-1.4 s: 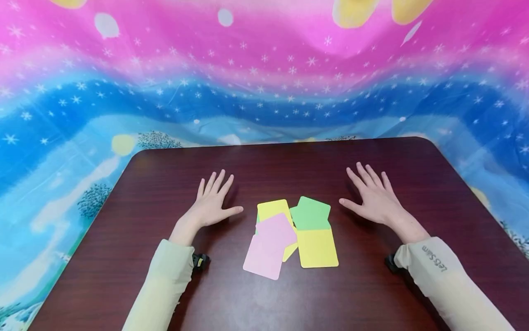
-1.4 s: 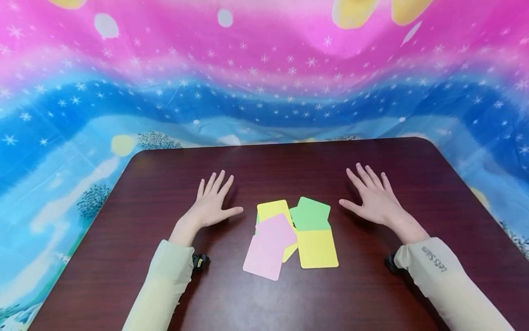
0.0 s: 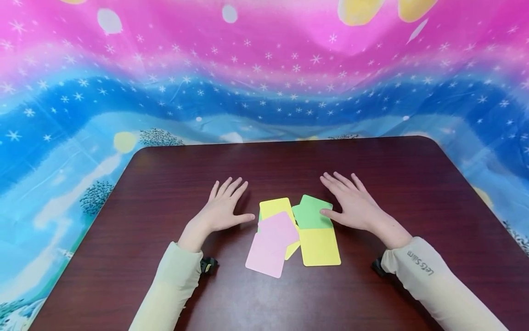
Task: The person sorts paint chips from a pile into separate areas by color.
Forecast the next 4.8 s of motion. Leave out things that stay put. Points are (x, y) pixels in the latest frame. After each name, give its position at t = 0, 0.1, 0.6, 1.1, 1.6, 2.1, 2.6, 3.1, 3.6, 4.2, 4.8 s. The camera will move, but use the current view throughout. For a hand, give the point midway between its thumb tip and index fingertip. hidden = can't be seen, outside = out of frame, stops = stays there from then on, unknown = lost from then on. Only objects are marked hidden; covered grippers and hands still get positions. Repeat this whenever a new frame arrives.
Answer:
pink paint chip: (279, 232) (279, 232) (279, 232) (279, 232) (279, 234) (280, 230) (278, 221) (274, 209) (269, 199) (263, 189) (260, 183)
left hand: (252, 200) (255, 201) (263, 212) (269, 227) (272, 233) (273, 236) (270, 226) (267, 210) (263, 199) (257, 189) (254, 184)
right hand: (324, 196) (321, 198) (305, 212) (293, 226) (290, 230) (289, 228) (289, 220) (285, 210) (280, 199) (273, 189) (270, 182)

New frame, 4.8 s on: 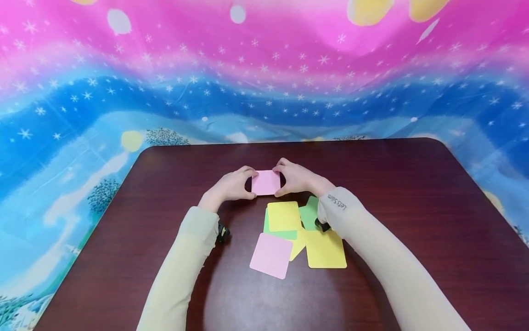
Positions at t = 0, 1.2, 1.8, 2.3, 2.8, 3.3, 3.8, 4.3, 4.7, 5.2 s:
left hand: (259, 184) (255, 183) (255, 183) (254, 183) (255, 180) (263, 185) (274, 193) (286, 203) (294, 212) (308, 227)
right hand: (275, 183) (270, 183) (270, 183) (270, 182) (272, 179) (278, 182) (288, 191) (298, 199) (308, 205) (323, 218)

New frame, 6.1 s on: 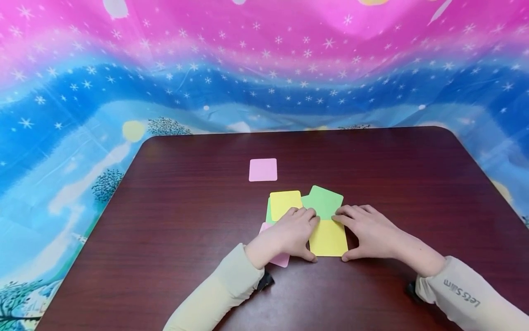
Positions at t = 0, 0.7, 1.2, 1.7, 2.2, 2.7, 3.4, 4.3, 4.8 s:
yellow paint chip: (328, 238) (329, 239) (328, 234) (323, 222) (312, 208) (307, 196) (301, 183) (298, 174) (297, 170)
left hand: (320, 241) (319, 244) (321, 235) (314, 223) (305, 209) (300, 196) (294, 184) (291, 176) (291, 172)
right hand: (341, 238) (341, 240) (340, 236) (333, 225) (324, 210) (320, 197) (311, 184) (309, 176) (308, 172)

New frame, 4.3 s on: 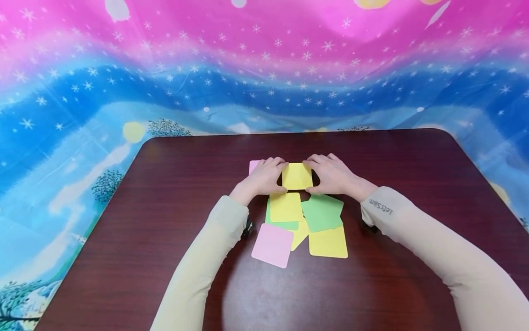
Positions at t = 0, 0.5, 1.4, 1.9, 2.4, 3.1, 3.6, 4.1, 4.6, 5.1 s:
left hand: (291, 177) (290, 174) (292, 174) (293, 174) (294, 173) (297, 183) (306, 194) (312, 208) (314, 219) (314, 219)
right hand: (308, 177) (307, 173) (309, 174) (309, 173) (309, 174) (318, 181) (329, 193) (333, 207) (333, 215) (332, 216)

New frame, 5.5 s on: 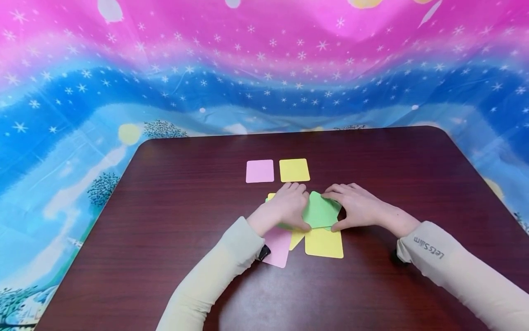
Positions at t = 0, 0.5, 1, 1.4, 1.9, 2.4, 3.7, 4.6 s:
green paint chip: (322, 210) (322, 200) (326, 189) (328, 181) (329, 178) (330, 172) stops
left hand: (310, 214) (314, 201) (319, 190) (321, 183) (321, 181) (323, 175) (325, 172) (315, 174)
right hand: (329, 213) (331, 200) (335, 190) (338, 182) (338, 178) (340, 172) (340, 172) (330, 180)

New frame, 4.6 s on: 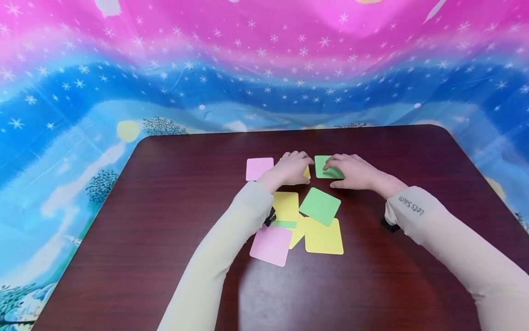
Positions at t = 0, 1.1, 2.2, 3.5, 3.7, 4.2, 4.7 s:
yellow paint chip: (285, 207) (285, 207) (284, 205) (285, 205) (287, 202) (292, 192) (293, 183)
left hand: (316, 173) (289, 195) (279, 208) (281, 207) (283, 205) (287, 194) (289, 185)
right hand: (330, 179) (299, 203) (295, 208) (295, 207) (296, 205) (300, 194) (302, 185)

